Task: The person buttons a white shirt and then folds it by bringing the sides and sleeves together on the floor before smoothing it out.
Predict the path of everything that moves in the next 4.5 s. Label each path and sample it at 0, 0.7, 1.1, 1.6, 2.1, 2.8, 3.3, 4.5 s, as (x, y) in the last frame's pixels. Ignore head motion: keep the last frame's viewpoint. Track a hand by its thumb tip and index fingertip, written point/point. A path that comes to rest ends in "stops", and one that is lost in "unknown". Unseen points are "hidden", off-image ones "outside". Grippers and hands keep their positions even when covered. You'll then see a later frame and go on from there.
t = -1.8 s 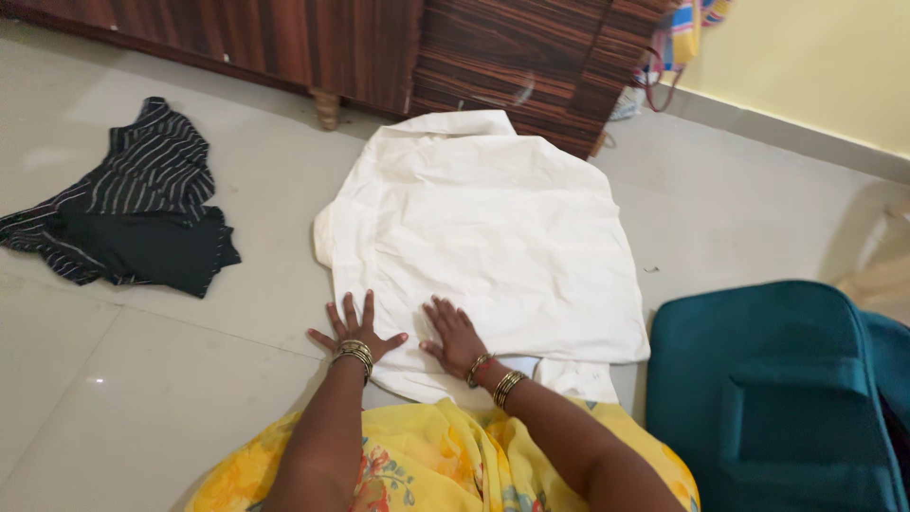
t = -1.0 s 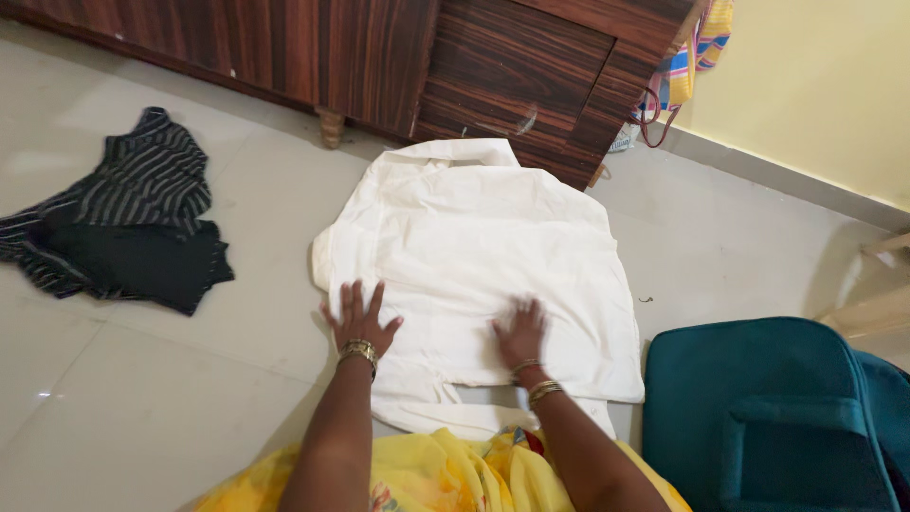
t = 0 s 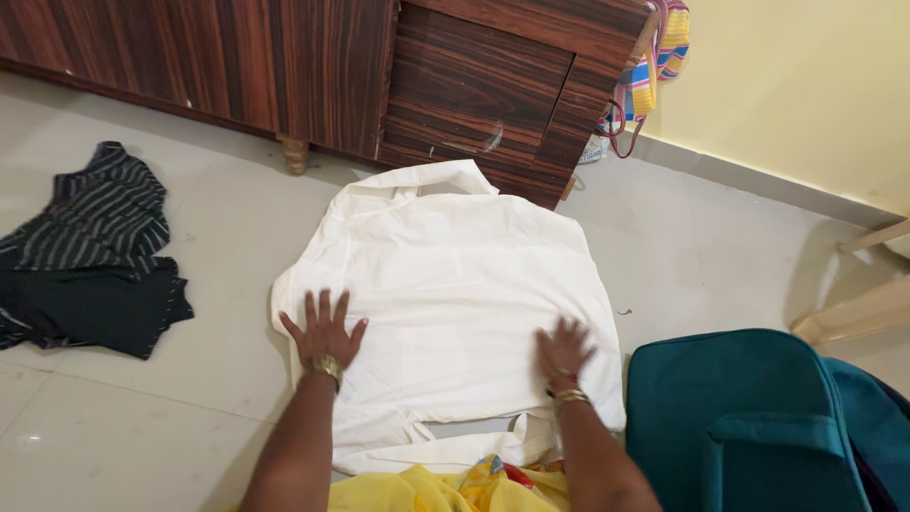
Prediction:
left hand: (365, 325)/(344, 296) (373, 329)/(342, 291) (371, 327)/(340, 289) (365, 327)/(336, 289) (368, 329)/(340, 290) (365, 330)/(336, 290) (326, 390)/(307, 369) (343, 426)/(334, 405)
right hand: (531, 329)/(556, 308) (536, 264)/(555, 247) (399, 283)/(404, 251) (529, 253)/(555, 239) (401, 353)/(409, 314) (536, 340)/(554, 312) (567, 455)/(562, 418) (574, 473)/(581, 430)

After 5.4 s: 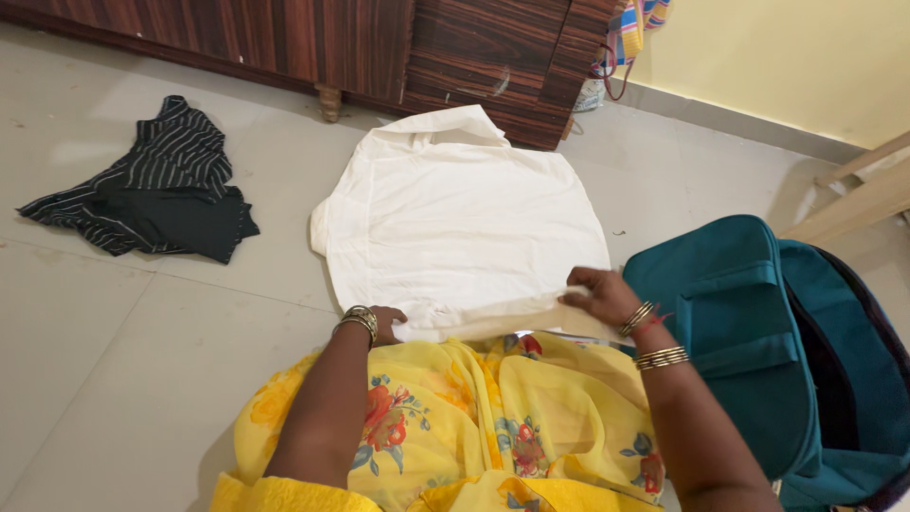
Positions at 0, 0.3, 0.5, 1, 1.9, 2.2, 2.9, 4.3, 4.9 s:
left hand: (406, 347)/(403, 318) (406, 326)/(400, 319) (399, 302)/(389, 305) (389, 307)/(372, 311) (384, 314)/(365, 309) (384, 320)/(366, 312) (377, 318)/(360, 314) (393, 336)/(392, 327) (392, 272)/(383, 275)
right hand: (565, 301)/(572, 295) (617, 229)/(610, 226) (663, 213)/(642, 217) (524, 308)/(527, 281) (516, 305)/(504, 278) (426, 328)/(423, 295) (532, 249)/(551, 233) (607, 325)/(605, 322) (604, 229)/(610, 228)

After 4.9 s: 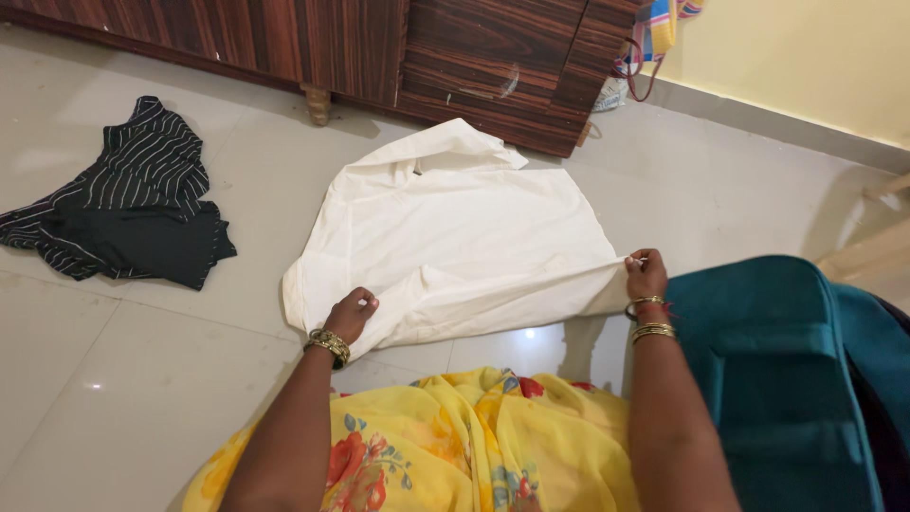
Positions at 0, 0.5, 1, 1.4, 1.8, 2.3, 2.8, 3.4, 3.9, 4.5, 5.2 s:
white long-sleeved shirt: (458, 245) (455, 246) (448, 251) (446, 249) (448, 253) (450, 270) (450, 265) (446, 265) (445, 264) (445, 261) (457, 249)
left hand: (379, 304)/(371, 305) (362, 342)/(354, 325) (353, 317)/(331, 320) (350, 322)/(329, 317) (369, 328)/(355, 306) (382, 384)/(368, 376) (461, 355)/(437, 345) (443, 388)/(436, 382) (438, 412)/(440, 385) (424, 375)/(421, 367) (394, 327)/(379, 318)
right hand: (625, 256)/(632, 256) (616, 260)/(623, 259) (603, 266)/(608, 265) (536, 284)/(541, 256) (538, 319)/(528, 304) (562, 363)/(562, 361) (569, 295)/(581, 274) (608, 277)/(619, 274) (590, 303)/(590, 286) (599, 308)/(606, 293) (606, 253)/(617, 251)

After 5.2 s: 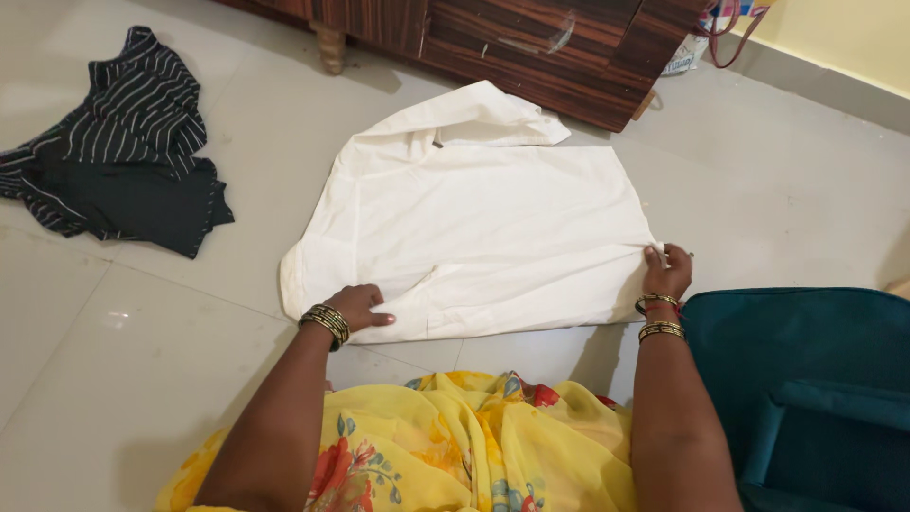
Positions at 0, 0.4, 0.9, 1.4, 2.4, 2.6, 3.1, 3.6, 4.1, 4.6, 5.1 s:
white long-sleeved shirt: (472, 230) (466, 226) (465, 229) (465, 230) (470, 244) (470, 243) (480, 251) (464, 259) (464, 258) (458, 257) (454, 253)
left hand: (394, 319)/(378, 305) (383, 301)/(364, 293) (340, 305)/(317, 306) (433, 307)/(432, 274) (439, 328)/(437, 287) (436, 331)/(434, 288) (443, 331)/(443, 287) (435, 334)/(435, 291) (431, 332)/(431, 289) (447, 302)/(440, 283) (345, 181)/(389, 167)
right hand: (648, 246)/(663, 244) (642, 252)/(653, 251) (639, 256)/(653, 257) (592, 247)/(605, 237) (571, 290)/(593, 259) (567, 273)/(589, 247) (512, 83)/(499, 95) (506, 282)/(503, 273) (468, 201)/(472, 188) (545, 71)/(540, 57) (582, 212)/(583, 183)

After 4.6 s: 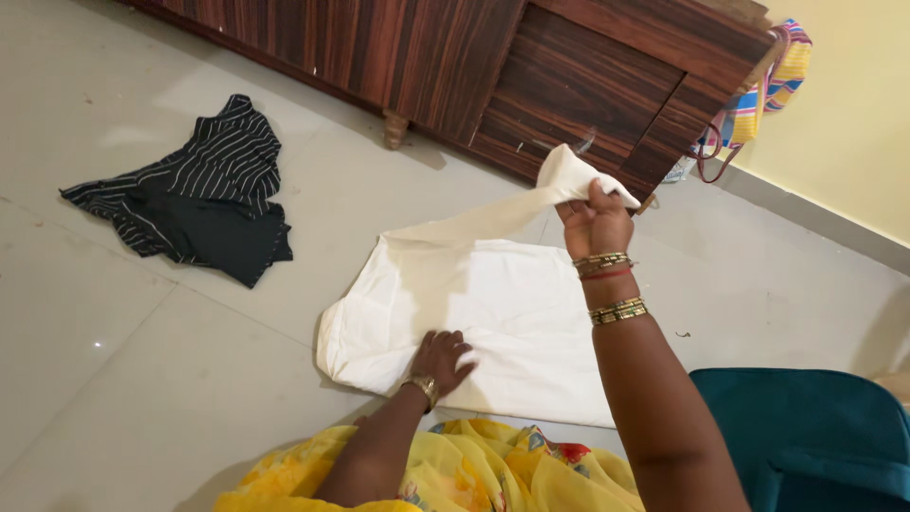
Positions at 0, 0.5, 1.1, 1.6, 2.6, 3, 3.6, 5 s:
white long-sleeved shirt: (498, 320) (490, 316) (484, 327) (484, 329) (498, 321) (493, 320) (490, 334) (493, 351)
left hand: (473, 363)/(466, 345) (390, 242)/(429, 234) (401, 241)/(414, 236) (387, 265)/(387, 261) (451, 275)/(435, 239) (452, 277)/(434, 240) (401, 242)/(397, 241) (378, 298)/(388, 296)
right hand: (598, 179)/(593, 168) (616, 292)/(615, 268) (631, 331)/(635, 319) (629, 344)/(631, 340) (474, 284)/(488, 262) (527, 289)/(545, 267) (601, 290)/(599, 272) (643, 340)/(628, 328)

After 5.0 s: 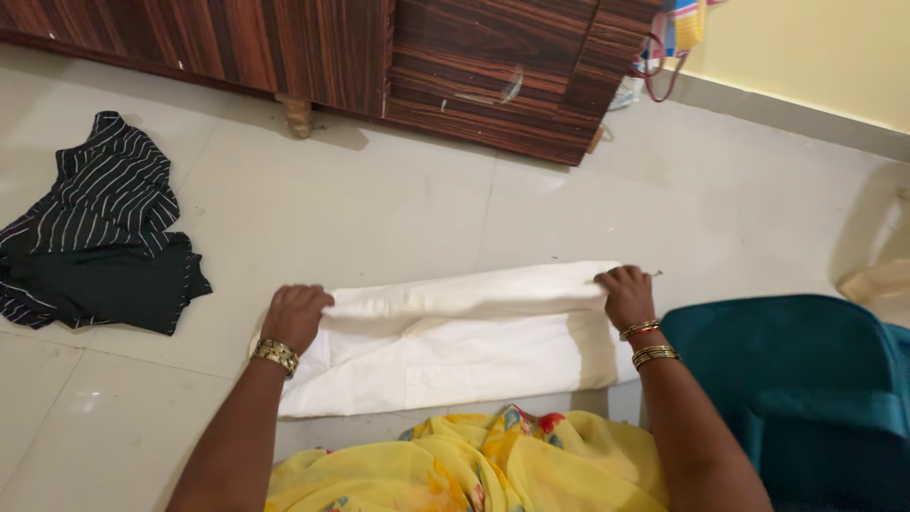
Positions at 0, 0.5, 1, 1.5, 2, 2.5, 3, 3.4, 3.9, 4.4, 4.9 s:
white long-sleeved shirt: (455, 337) (451, 339) (442, 340) (470, 335) (465, 344) (471, 356) (457, 348) (453, 348) (453, 345) (447, 348) (440, 351)
left hand: (318, 309)/(329, 303) (437, 343)/(420, 304) (441, 352)/(417, 312) (448, 350)/(427, 306) (245, 316)/(250, 326) (301, 296)/(320, 310) (325, 304)/(319, 291) (328, 318)/(314, 289) (325, 316)/(308, 289) (324, 309)/(312, 285) (308, 307)/(289, 291)
right hand: (614, 289)/(597, 280) (529, 304)/(524, 287) (521, 291)/(532, 261) (560, 291)/(588, 263) (436, 344)/(440, 316) (312, 321)/(308, 300) (383, 310)/(377, 296) (426, 360)/(413, 334) (438, 360)/(427, 359) (452, 336)/(449, 324) (441, 373)/(433, 367)

